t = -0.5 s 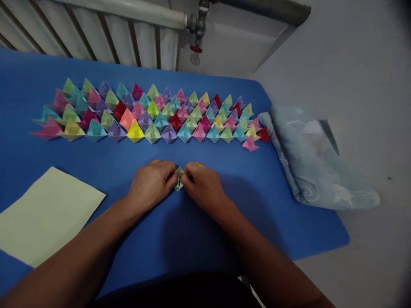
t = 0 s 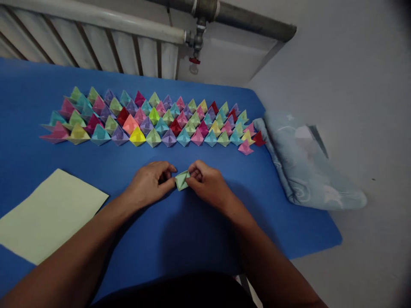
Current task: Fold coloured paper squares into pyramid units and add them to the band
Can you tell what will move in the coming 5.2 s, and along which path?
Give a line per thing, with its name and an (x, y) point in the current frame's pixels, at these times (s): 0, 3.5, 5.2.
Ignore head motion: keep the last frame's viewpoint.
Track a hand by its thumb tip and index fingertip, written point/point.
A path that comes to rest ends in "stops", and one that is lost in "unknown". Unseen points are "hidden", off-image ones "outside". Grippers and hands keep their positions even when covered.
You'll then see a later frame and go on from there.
light green origami unit: (182, 180) (255, 147) (255, 147)
right hand: (188, 178)/(187, 176) (275, 156)/(272, 157) (204, 209)/(199, 213)

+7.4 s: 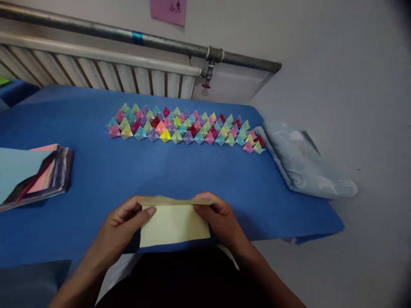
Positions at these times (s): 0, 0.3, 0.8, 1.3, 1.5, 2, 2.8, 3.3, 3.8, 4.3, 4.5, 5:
pale yellow paper square: (175, 220) (171, 225) (177, 213) (181, 202) (182, 204) (183, 204) (181, 200) (181, 201) (182, 202) (197, 218) (197, 227) (195, 219)
left hand: (153, 208)/(152, 206) (147, 207)/(148, 206) (158, 211)/(159, 198) (176, 224)/(183, 212) (185, 228)/(188, 224) (185, 223)/(188, 220) (186, 211)/(182, 213) (179, 211)/(181, 207) (190, 226)/(188, 215) (187, 225)/(193, 223) (185, 221)/(185, 229) (181, 216)/(191, 212)
right hand: (196, 206)/(191, 206) (200, 213)/(193, 212) (199, 208)/(200, 198) (195, 223)/(189, 226) (198, 228)/(191, 229) (206, 220)/(201, 218) (205, 213)/(207, 216) (206, 213)/(203, 210) (204, 220)/(196, 210) (197, 234)/(197, 222) (193, 206)/(197, 215) (184, 196)/(187, 200)

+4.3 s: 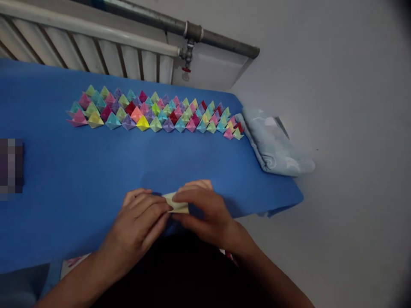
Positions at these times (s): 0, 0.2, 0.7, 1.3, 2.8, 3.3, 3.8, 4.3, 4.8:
pale yellow paper square: (176, 204) (176, 212) (177, 206) (175, 200) (173, 191) (173, 191) (172, 194) (183, 154) (177, 137)
left hand: (166, 212)/(173, 208) (164, 208)/(165, 216) (161, 204)/(171, 199) (164, 213)/(171, 205) (170, 200)/(168, 202) (161, 203)/(175, 200) (154, 214)/(168, 207) (183, 158)/(174, 164) (172, 137)/(168, 146)
right hand: (175, 219)/(175, 207) (172, 192)/(176, 201) (165, 185)/(168, 188) (187, 203)/(179, 199) (192, 199)/(193, 203) (194, 200)/(191, 199) (180, 203)/(178, 199) (188, 167)/(192, 168) (194, 123)/(190, 129)

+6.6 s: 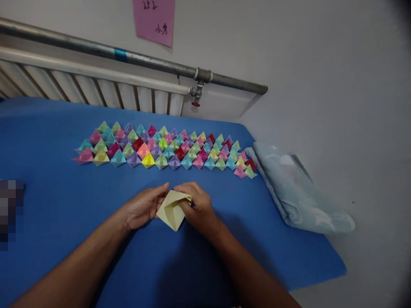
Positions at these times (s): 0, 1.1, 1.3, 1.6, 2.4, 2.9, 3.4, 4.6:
pale yellow paper square: (173, 209) (183, 200) (182, 200) (182, 203) (169, 208) (171, 209) (168, 212) (173, 204)
left hand: (173, 184)/(174, 195) (175, 192)/(176, 191) (176, 190)/(172, 193) (175, 190)/(174, 191) (171, 186)/(167, 187) (173, 187)/(172, 191) (178, 193)/(170, 200) (180, 202)/(172, 206)
right hand: (181, 198)/(171, 190) (179, 191)/(180, 185) (179, 193)/(177, 185) (182, 193)/(174, 188) (174, 220)/(166, 190) (187, 185)/(180, 184) (173, 198)/(175, 204) (175, 192)/(178, 198)

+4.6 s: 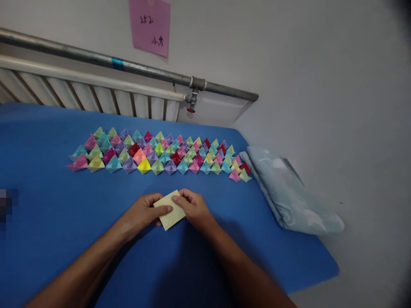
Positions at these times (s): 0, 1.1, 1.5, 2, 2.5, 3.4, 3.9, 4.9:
left hand: (177, 207)/(169, 211) (164, 203)/(170, 206) (168, 207)/(171, 208) (165, 215)/(170, 207) (166, 212)/(169, 208) (164, 209)/(166, 207) (165, 202)/(161, 207) (158, 201)/(175, 204)
right hand: (171, 197)/(174, 203) (172, 195)/(169, 191) (171, 196)/(169, 193) (184, 214)/(180, 208) (182, 215)/(180, 210) (184, 208)/(181, 211) (183, 205)/(186, 210) (186, 205)/(187, 205)

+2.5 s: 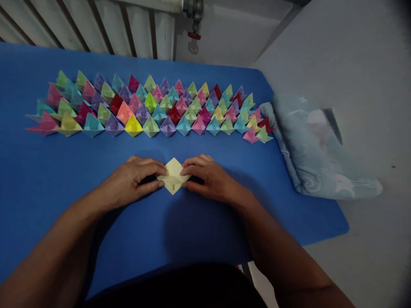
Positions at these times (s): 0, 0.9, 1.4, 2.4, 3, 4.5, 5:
left hand: (163, 181)/(167, 176) (162, 178)/(164, 175) (162, 170)/(159, 175) (155, 169)/(175, 171) (162, 167)/(169, 160) (167, 176)/(165, 165) (157, 191)/(168, 184)
right hand: (183, 183)/(180, 178) (185, 176)/(182, 178) (185, 172)/(188, 177) (189, 172)/(190, 172) (189, 171)/(189, 172) (180, 179)/(176, 164) (185, 187)/(170, 195)

